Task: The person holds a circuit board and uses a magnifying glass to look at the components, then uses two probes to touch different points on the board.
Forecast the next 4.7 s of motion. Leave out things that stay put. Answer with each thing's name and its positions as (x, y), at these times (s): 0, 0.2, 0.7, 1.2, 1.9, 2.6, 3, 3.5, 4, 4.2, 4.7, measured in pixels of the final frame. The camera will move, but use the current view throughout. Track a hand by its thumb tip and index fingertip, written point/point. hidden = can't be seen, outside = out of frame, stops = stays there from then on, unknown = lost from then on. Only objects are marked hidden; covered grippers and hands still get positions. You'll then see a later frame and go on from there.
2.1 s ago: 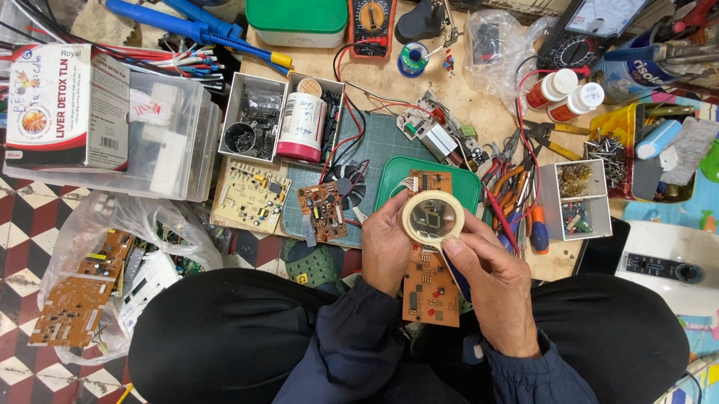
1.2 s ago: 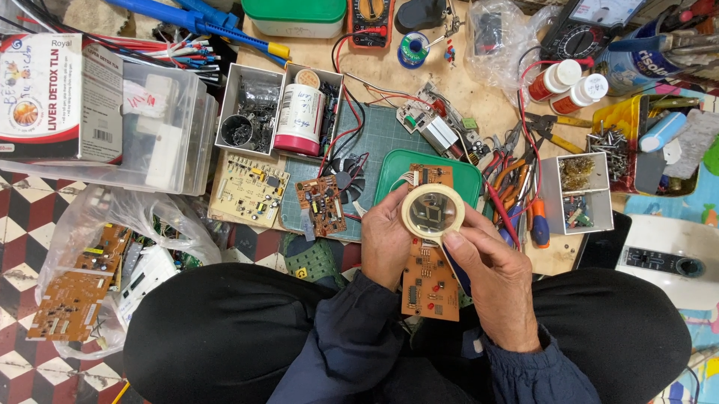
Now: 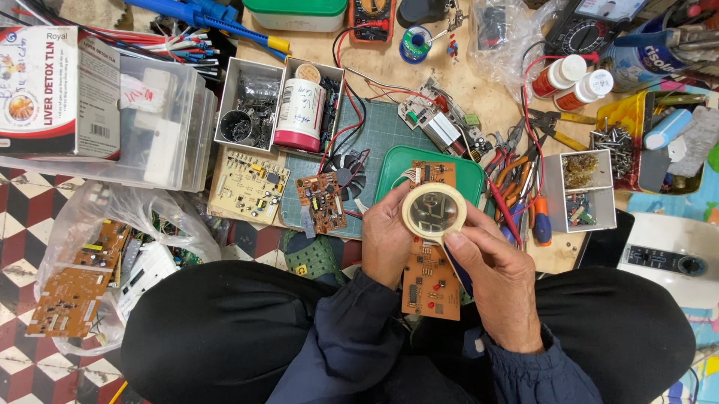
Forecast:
long brown circuit board with digit display: (430, 248) (428, 247) (427, 246) (426, 248) (427, 246) (428, 247) (428, 247) (428, 247) (427, 244) (428, 238) (438, 233)
magnifying glass with cream rim and blue handle: (439, 228) (437, 229) (440, 229) (438, 231) (438, 230) (438, 230) (438, 231) (439, 231) (441, 229) (451, 224) (505, 208)
left hand: (425, 200)/(412, 179) (422, 199)/(408, 179) (414, 192)/(412, 181) (414, 193)/(411, 182) (414, 193)/(407, 180) (413, 193)/(408, 181) (413, 189)/(409, 177) (413, 189)/(411, 175) (414, 188)/(412, 169) (415, 186)/(412, 169) (428, 193)/(417, 170)
right hand: (449, 240)/(442, 223) (448, 243)/(439, 227) (451, 241)/(442, 227) (448, 243)/(439, 232) (447, 241)/(440, 229) (448, 240)/(440, 226) (448, 241)/(439, 235) (448, 241)/(439, 234) (451, 240)/(442, 228) (462, 234)/(453, 226) (511, 214)/(488, 198)

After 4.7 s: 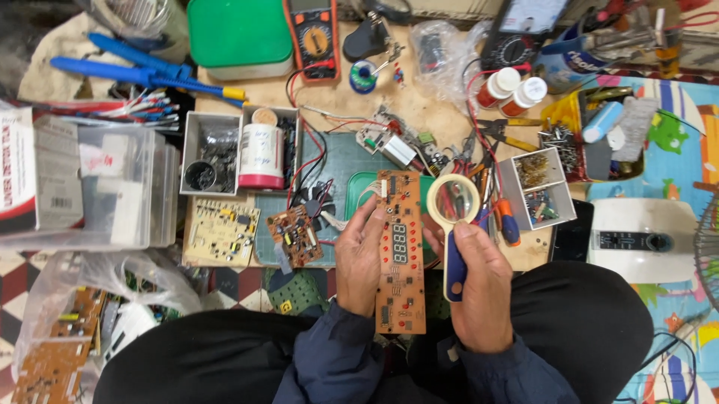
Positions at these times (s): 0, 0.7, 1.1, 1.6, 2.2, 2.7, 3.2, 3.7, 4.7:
long brown circuit board with digit display: (400, 251) (418, 251) (418, 224) (409, 201) (417, 246) (418, 244) (415, 239) (372, 198) (357, 206)
magnifying glass with cream rim and blue handle: (454, 220) (466, 217) (477, 217) (436, 232) (425, 231) (431, 225) (422, 235) (402, 230) (394, 213)
left hand: (383, 216)/(374, 194) (410, 225)/(399, 213) (413, 231)/(403, 214) (414, 231)/(414, 209) (420, 233)/(428, 239) (421, 238)/(420, 219) (424, 242)/(421, 237) (393, 237)/(385, 223) (345, 231)/(364, 220)
right hand: (459, 225)/(439, 212) (472, 227)/(454, 211) (479, 228)/(459, 213) (447, 242)/(426, 237) (434, 243)/(417, 236) (440, 236)/(426, 238) (429, 246)/(414, 248) (415, 242)/(399, 231) (402, 220)/(390, 211)

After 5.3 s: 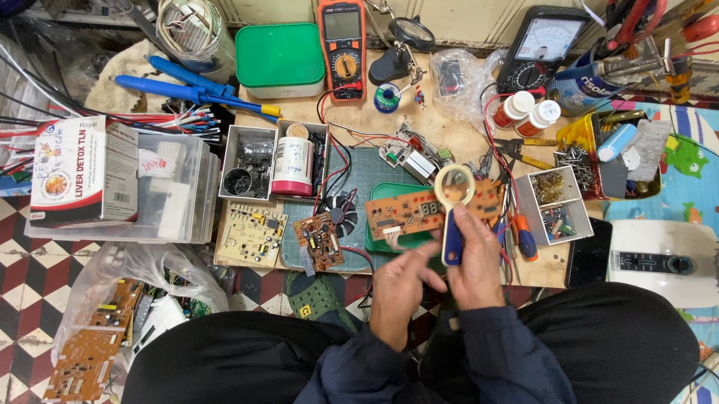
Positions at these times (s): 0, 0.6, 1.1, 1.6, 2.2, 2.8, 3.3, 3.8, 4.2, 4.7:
long brown circuit board with digit display: (433, 209) (440, 210) (429, 212) (412, 198) (398, 194) (400, 198) (398, 195) stops
magnifying glass with cream rim and blue handle: (454, 202) (449, 174) (442, 179) (507, 210) (407, 255) stops
black test probe: hidden (411, 287) (430, 312) (433, 290) hidden hidden hidden hidden hidden hidden
left hand: (425, 251)/(435, 250) (405, 216)/(467, 244) (396, 228)/(459, 235) (384, 210)/(444, 205) (376, 216)/(433, 207) (377, 213)/(434, 209) (374, 212)/(432, 205) (370, 202)/(428, 197) stops
right hand: (460, 209)/(448, 208) (450, 171)/(447, 173) (450, 178)/(443, 185) (512, 225)/(499, 233) (420, 263)/(407, 260) (423, 260)/(406, 264) (422, 263)/(408, 259) (421, 265)/(410, 250) stops

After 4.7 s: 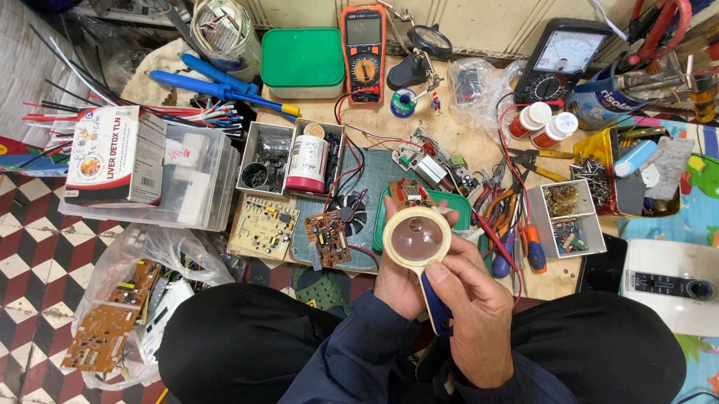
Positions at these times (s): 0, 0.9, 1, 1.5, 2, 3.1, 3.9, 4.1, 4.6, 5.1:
long brown circuit board with digit display: (410, 196) (401, 194) (401, 193) (401, 192) (401, 190) (403, 190) (407, 181) (417, 179) (431, 180) (431, 187)
magnifying glass with cream rim and blue handle: (421, 255) (421, 256) (422, 256) (422, 257) (422, 257) (418, 258) (496, 230) (490, 233) (466, 234) (462, 228)
black test probe: hidden hidden hidden hidden hidden hidden (425, 286) (427, 286) (432, 300) (425, 298)
left hand: (388, 204)/(442, 203) (388, 204)/(440, 203) (389, 204)/(440, 203) (387, 201)/(433, 204) (386, 202)/(437, 203) (385, 203)/(438, 202) (378, 216)/(433, 208) (387, 214)/(442, 210) (403, 220)/(447, 247) (404, 218)/(451, 239)
right hand: (431, 269)/(423, 257) (433, 270)/(426, 257) (433, 270)/(425, 260) (432, 271)/(424, 260) (432, 271)/(423, 263) (429, 272)/(421, 260) (482, 243)/(477, 249) (462, 249)/(457, 249) (446, 249)/(439, 245) (442, 238)/(437, 243)

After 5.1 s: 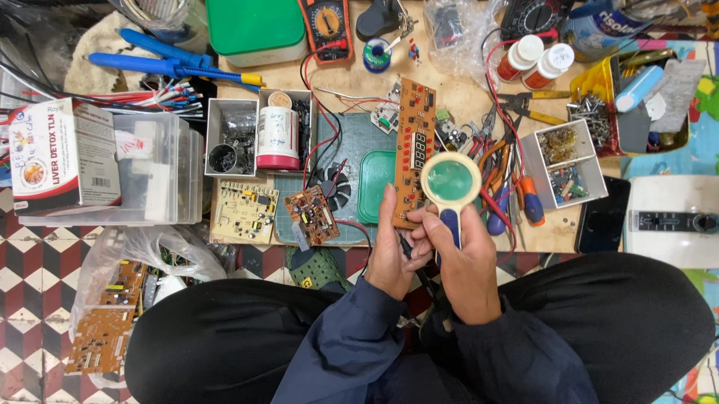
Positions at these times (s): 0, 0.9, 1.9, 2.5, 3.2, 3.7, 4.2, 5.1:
long brown circuit board with digit display: (415, 154) (419, 167) (447, 167) (441, 176) (444, 161) (447, 164) (454, 167) (435, 172)
magnifying glass with cream rim and blue handle: (451, 198) (441, 188) (599, 36) (541, 75) (543, 72) (534, 92) (538, 100) (603, 85)
black test probe: (419, 273) (405, 251) hidden hidden hidden hidden hidden hidden
left hand: (388, 192)/(442, 207) (389, 189)/(436, 205) (402, 202)/(461, 209) (391, 199)/(439, 219) (396, 207)/(394, 183) (400, 203)/(393, 180) (404, 199)/(403, 185) (379, 194)/(392, 198)
right hand: (429, 211)/(426, 216) (427, 207)/(420, 218) (545, 68)/(538, 82) (514, 115)/(503, 114) (519, 106)/(514, 123) (518, 132)/(514, 97) (525, 135)/(521, 107) (586, 110)/(589, 139)

